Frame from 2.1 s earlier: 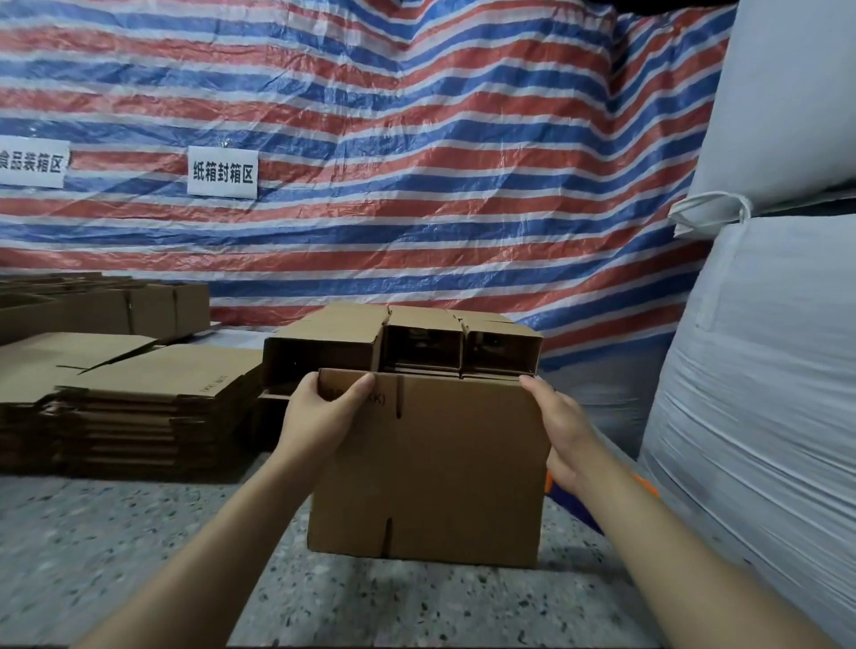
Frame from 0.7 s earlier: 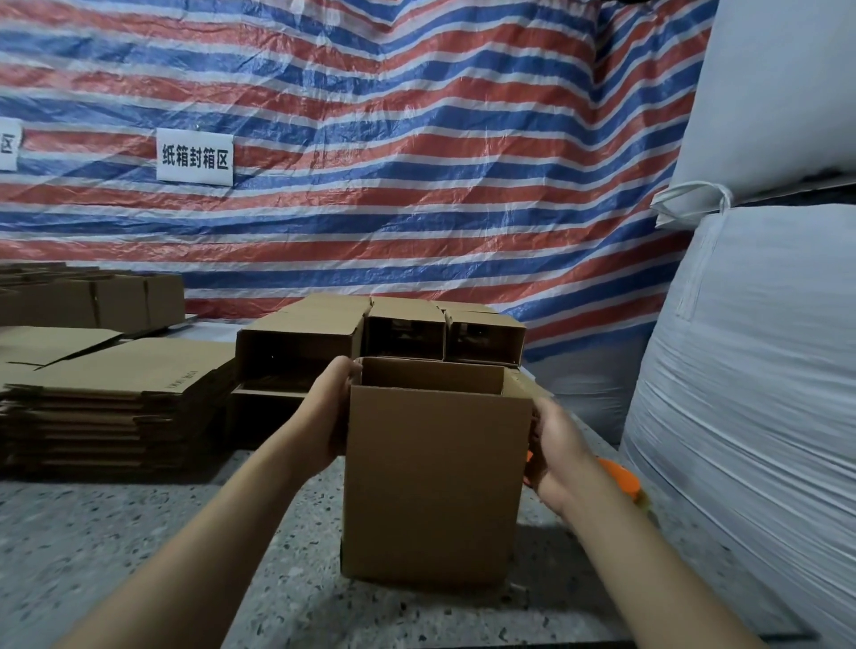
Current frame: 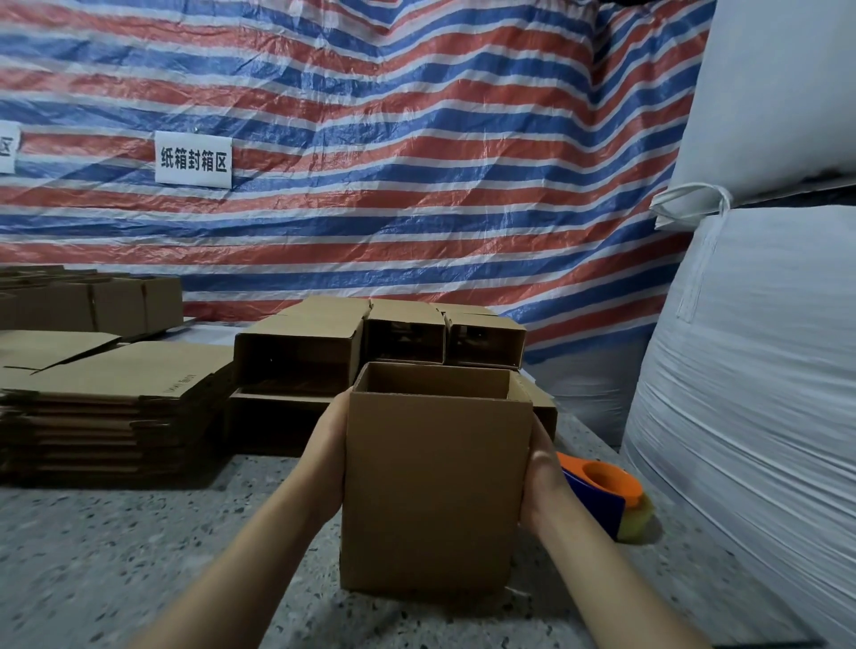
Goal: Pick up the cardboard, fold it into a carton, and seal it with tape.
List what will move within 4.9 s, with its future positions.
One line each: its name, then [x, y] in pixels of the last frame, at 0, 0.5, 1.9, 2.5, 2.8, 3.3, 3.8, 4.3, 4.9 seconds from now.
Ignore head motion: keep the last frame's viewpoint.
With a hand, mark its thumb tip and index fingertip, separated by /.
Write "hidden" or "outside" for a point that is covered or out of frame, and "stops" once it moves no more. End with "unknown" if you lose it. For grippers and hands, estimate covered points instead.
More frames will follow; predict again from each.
blue and orange tape dispenser: [602, 495] [602, 495] [602, 495] [602, 495] [602, 495] [602, 495] [602, 495] [575, 480] [545, 346]
left hand: [381, 401]/[397, 413] [381, 413]/[393, 413] [350, 381]/[389, 406] [374, 407]/[367, 384] [381, 404]/[373, 352] [380, 402]/[396, 404] [489, 428]/[479, 406] stops
right hand: [518, 409]/[483, 430] [542, 401]/[485, 416] [541, 391]/[493, 402] [489, 423]/[508, 376] [489, 421]/[484, 383] [498, 416]/[487, 420] [517, 396]/[490, 404] [542, 471]/[581, 485] [557, 311]/[555, 349]

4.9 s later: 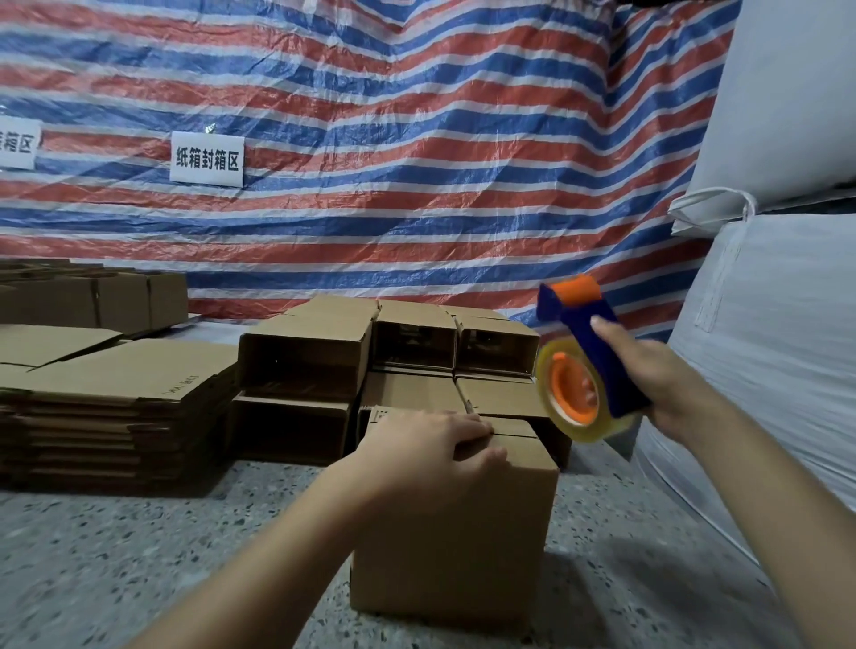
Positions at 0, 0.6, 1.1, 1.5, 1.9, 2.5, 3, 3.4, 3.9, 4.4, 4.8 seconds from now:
blue and orange tape dispenser: [586, 364] [507, 371] [495, 373] [511, 376] [497, 381] [482, 384] [477, 387] [478, 387] [478, 387] [484, 386] [575, 405]
left hand: [509, 448]/[498, 419] [387, 335]/[425, 370] [409, 343]/[420, 352] [377, 357]/[388, 369] [346, 374]/[353, 387] [356, 408]/[364, 439] [368, 419]/[380, 454] [341, 431]/[353, 450] [393, 440]/[371, 405] [420, 436]/[396, 390] [423, 440]/[401, 400]
right hand: [584, 320]/[578, 361] [483, 312]/[491, 354] [465, 318]/[478, 358] [475, 322]/[494, 362] [445, 334]/[474, 361] [425, 346]/[459, 359] [420, 348]/[451, 357] [419, 348]/[445, 356] [419, 346]/[450, 357] [422, 352]/[458, 364] [506, 374]/[546, 388]

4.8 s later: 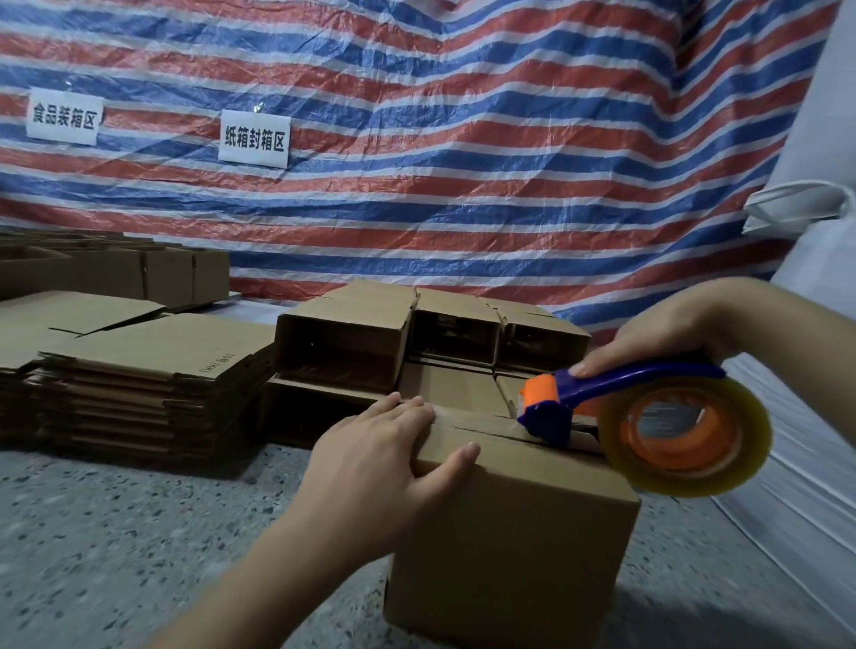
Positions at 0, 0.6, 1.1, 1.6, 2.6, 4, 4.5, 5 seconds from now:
brown cardboard carton: [508, 526] [509, 528] [507, 532] [507, 533] [502, 530] [498, 533] [529, 531] [508, 528]
blue and orange tape dispenser: [661, 423] [694, 429] [748, 460] [833, 459] [666, 523] [735, 566] stops
left hand: [477, 448]/[446, 397] [531, 483]/[486, 424] [584, 506]/[509, 434] [635, 525]/[581, 422] [632, 515]/[637, 439] [631, 513]/[625, 433] [480, 413]/[459, 361] [437, 479]/[432, 422]
right hand: [573, 378]/[611, 396] [602, 384]/[634, 404] [648, 410]/[681, 440] [727, 406]/[743, 440] [610, 512]/[658, 522] [604, 468]/[565, 485] unknown

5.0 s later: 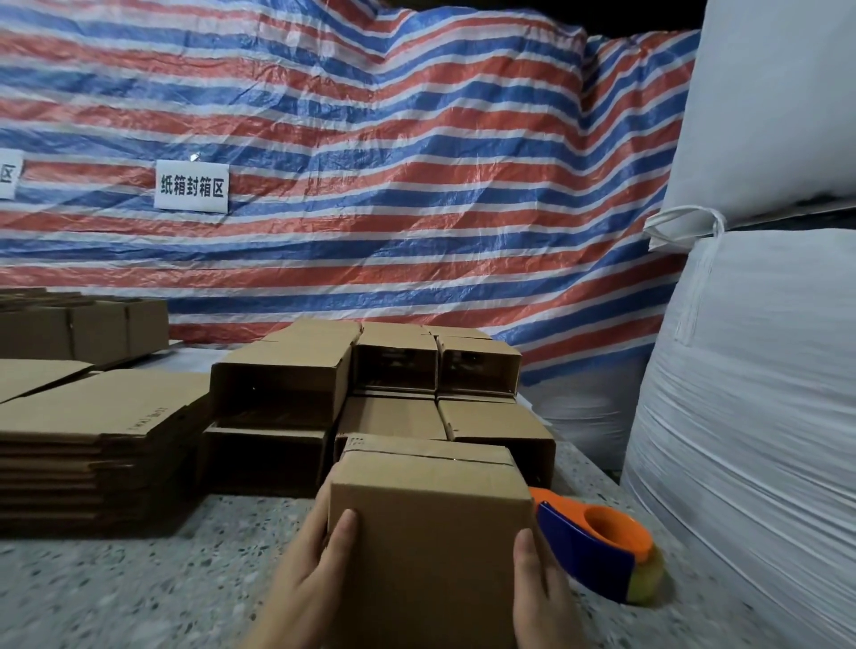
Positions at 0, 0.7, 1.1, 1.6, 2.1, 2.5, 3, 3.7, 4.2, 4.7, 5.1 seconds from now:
brown cardboard carton: [428, 542] [406, 547] [424, 417] [406, 357] [391, 372] [390, 369] [375, 371] [352, 371] [351, 366] [377, 365] [377, 365]
brown cardboard carton: [98, 403] [98, 403] [98, 403] [98, 403] [98, 403] [98, 403] [98, 403] [97, 408] [133, 286] [374, 278] [405, 401]
left hand: [358, 505]/[355, 454] [317, 472]/[321, 500] [393, 420]/[371, 363] [358, 350]/[376, 333] [349, 363]/[362, 358] [359, 359]/[346, 353] [209, 352]/[198, 343] [167, 431]/[150, 428] [131, 264]/[125, 279] [270, 186]/[269, 224] [304, 283]/[327, 297]
right hand: [516, 510]/[490, 505] [503, 476]/[494, 506] [496, 404]/[482, 395] [461, 344]/[449, 355] [444, 362]/[430, 372] [461, 344]/[450, 366] [439, 314]/[427, 340] [366, 340]/[367, 365] [367, 316]/[364, 337] [496, 181]/[474, 202] [503, 290]/[491, 322]

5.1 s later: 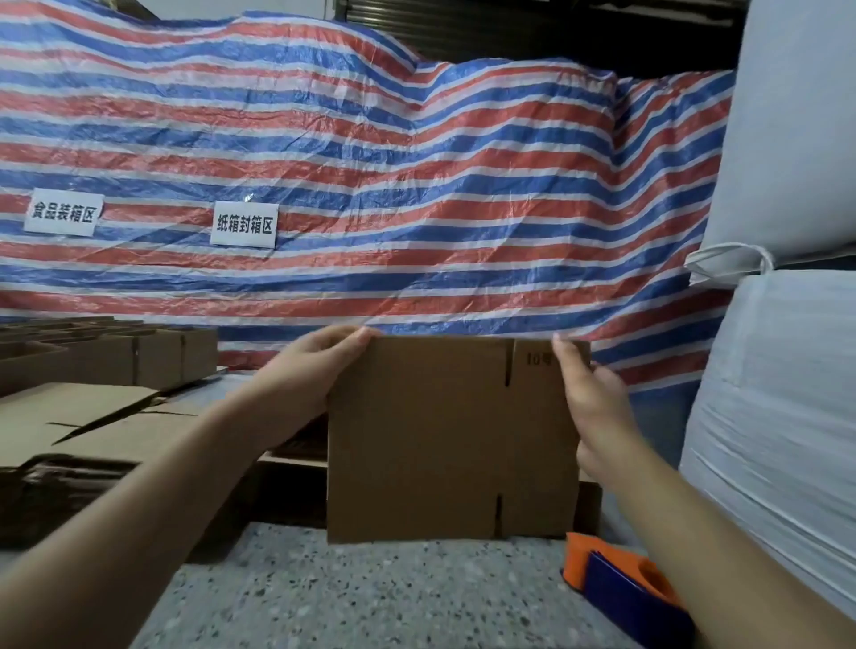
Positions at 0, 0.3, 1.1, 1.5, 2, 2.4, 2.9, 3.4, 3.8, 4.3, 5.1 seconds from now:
brown cardboard carton: [455, 439] [441, 542] [456, 547] [451, 559] [461, 562] [458, 563] [457, 562] [458, 564] [459, 561] [457, 562] [462, 574]
left hand: [372, 328]/[390, 339] [382, 431]/[391, 457] [384, 425]/[404, 412] [372, 440]/[412, 466] [393, 456]/[423, 488] [414, 467]/[428, 494] [399, 477]/[403, 457] [409, 476]/[420, 463] [392, 462]/[412, 472] [371, 466]/[412, 471] [408, 487]/[400, 463]
right hand: [556, 334]/[542, 364] [539, 440]/[524, 470] [540, 426]/[510, 461] [544, 441]/[498, 471] [553, 471]/[507, 492] [550, 471]/[510, 499] [553, 475]/[510, 507] [523, 484]/[519, 524] [531, 469]/[510, 480] [561, 501]/[525, 471] [523, 504]/[510, 486]

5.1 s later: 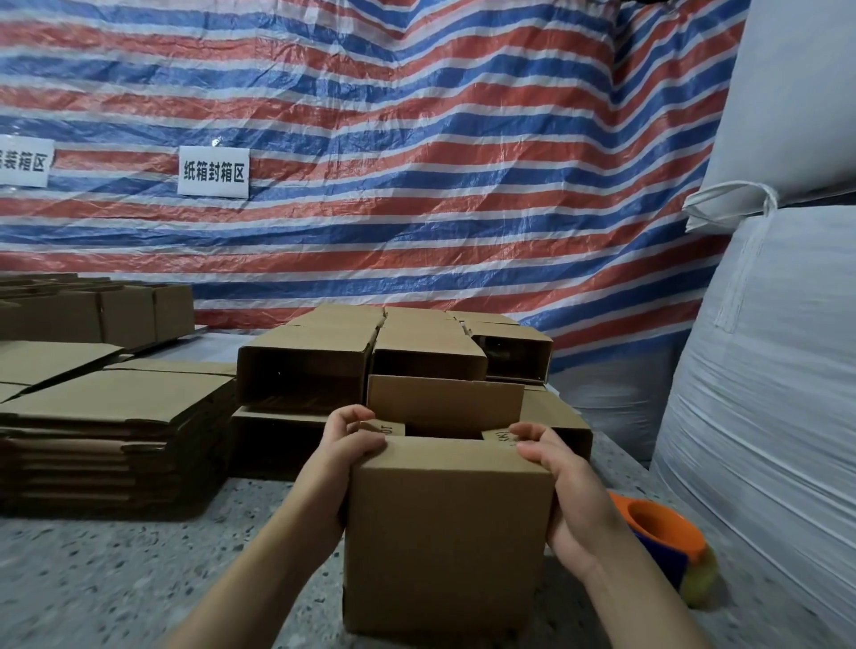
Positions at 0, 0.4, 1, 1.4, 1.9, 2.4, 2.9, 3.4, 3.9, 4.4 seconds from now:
blue and orange tape dispenser: [662, 546] [662, 546] [662, 546] [662, 546] [632, 546] [619, 532] [528, 347] [500, 372] [489, 374] [546, 385]
left hand: [388, 437]/[381, 413] [396, 435]/[381, 370] [390, 433]/[389, 427] [516, 469]/[498, 417] [504, 464]/[495, 428] [501, 465]/[493, 427] [493, 441]/[482, 425] [369, 353]/[416, 377] [407, 359]/[422, 365] [367, 374]/[382, 378]
right hand: [512, 450]/[498, 433] [504, 448]/[528, 376] [515, 446]/[503, 434] [510, 437]/[501, 428] [594, 480]/[638, 503] [587, 513]/[624, 523] [520, 288]/[513, 326] [485, 315]/[480, 350] [470, 317]/[472, 354] [472, 362]/[462, 375]

